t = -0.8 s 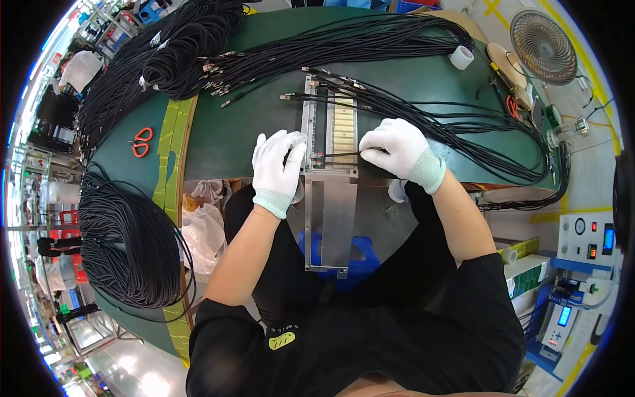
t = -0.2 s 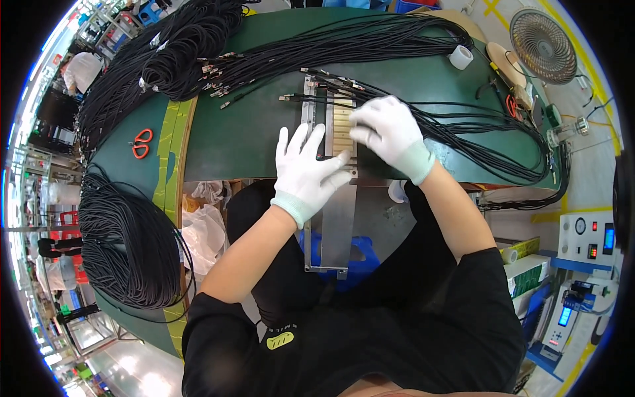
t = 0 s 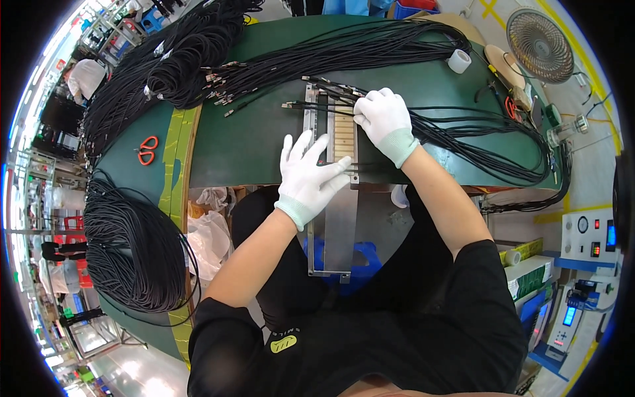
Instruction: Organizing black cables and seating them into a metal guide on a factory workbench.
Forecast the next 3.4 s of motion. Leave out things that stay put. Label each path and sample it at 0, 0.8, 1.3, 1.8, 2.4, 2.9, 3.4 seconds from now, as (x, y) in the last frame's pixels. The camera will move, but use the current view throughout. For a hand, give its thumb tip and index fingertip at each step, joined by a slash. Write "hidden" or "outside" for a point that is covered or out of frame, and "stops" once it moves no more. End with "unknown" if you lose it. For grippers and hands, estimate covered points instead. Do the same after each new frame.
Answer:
black cable with metal connector: (345, 113) (325, 166) (334, 152) (344, 155) (369, 159) hidden hidden
black cable with metal connector: hidden hidden hidden hidden (354, 108) (339, 152) (338, 156)
left hand: (343, 179)/(345, 162) (325, 150)/(311, 155) (288, 143)/(286, 140) (298, 151)/(300, 145) (345, 172)/(347, 157) (328, 151)/(322, 152) (334, 154)/(323, 153)
right hand: (357, 116)/(359, 109) (348, 170)/(358, 163) (359, 153)/(363, 151) (372, 151)/(375, 150) (371, 124)/(372, 117) (346, 156)/(348, 147) (345, 156)/(348, 150)

